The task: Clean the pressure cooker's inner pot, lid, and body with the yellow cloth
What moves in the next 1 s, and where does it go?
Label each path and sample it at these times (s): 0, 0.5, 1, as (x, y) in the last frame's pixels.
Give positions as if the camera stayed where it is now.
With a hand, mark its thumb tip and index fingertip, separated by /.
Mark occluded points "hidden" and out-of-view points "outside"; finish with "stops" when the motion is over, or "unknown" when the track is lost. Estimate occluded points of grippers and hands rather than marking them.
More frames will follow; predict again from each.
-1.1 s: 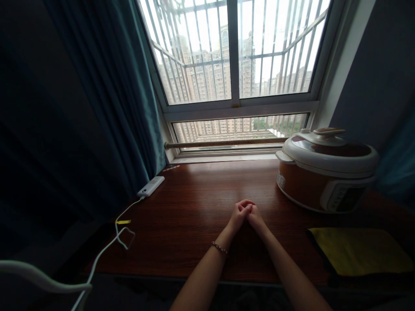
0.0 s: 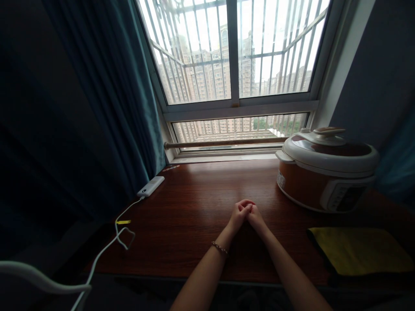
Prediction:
left hand: (252, 206)/(255, 206) (252, 206)/(255, 206) (250, 204)/(251, 197)

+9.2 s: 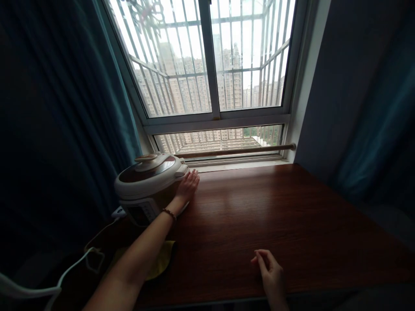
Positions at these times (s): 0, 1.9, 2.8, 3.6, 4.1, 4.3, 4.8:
left hand: (199, 186)/(204, 177) (230, 213)/(238, 220) stops
right hand: (257, 252)/(255, 257) (229, 220)/(229, 233) stops

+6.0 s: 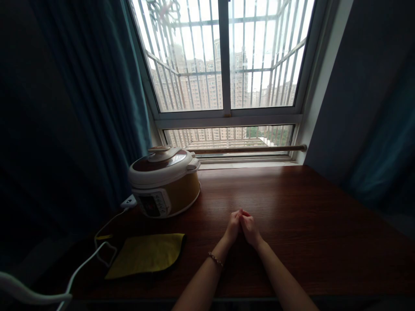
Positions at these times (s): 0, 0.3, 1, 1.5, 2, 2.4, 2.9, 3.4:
yellow cloth with dark edging: (148, 254) (148, 254) (148, 254) (148, 254) (148, 254) (154, 255) (222, 255) (249, 256)
left hand: (242, 209)/(249, 217) (241, 209)/(249, 218) (242, 209)/(249, 218) (241, 209)/(249, 218) (224, 218)/(224, 214) (184, 268)/(185, 259) (224, 276)/(229, 259) (236, 282)/(238, 257)
right hand: (241, 216)/(241, 230) (241, 216)/(241, 230) (241, 215)/(241, 230) (241, 215)/(240, 230) (240, 216)/(238, 229) (237, 219)/(238, 231) (233, 254)/(228, 245) (260, 266)/(255, 251)

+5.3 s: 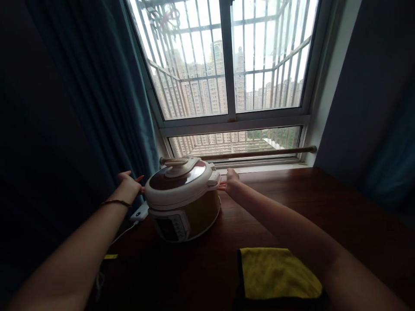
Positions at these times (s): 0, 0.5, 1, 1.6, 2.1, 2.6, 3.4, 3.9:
orange and white pressure cooker: (183, 200) (222, 194) (254, 190) stops
yellow cloth with dark edging: (279, 274) (279, 274) (279, 274) (279, 274) (268, 269) (272, 260) (348, 187) hidden
right hand: (228, 170)/(224, 176) (266, 148)/(264, 160) (299, 146)/(294, 159) (292, 230)/(289, 227) (260, 278)/(268, 251) (277, 267)/(267, 250) (360, 183)/(343, 175) unknown

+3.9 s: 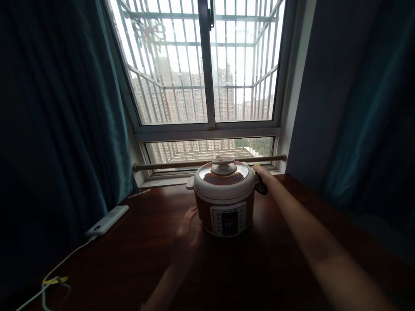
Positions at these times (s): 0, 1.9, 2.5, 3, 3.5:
left hand: (202, 223)/(201, 210) (230, 152)/(225, 160) (232, 154)/(227, 161) unknown

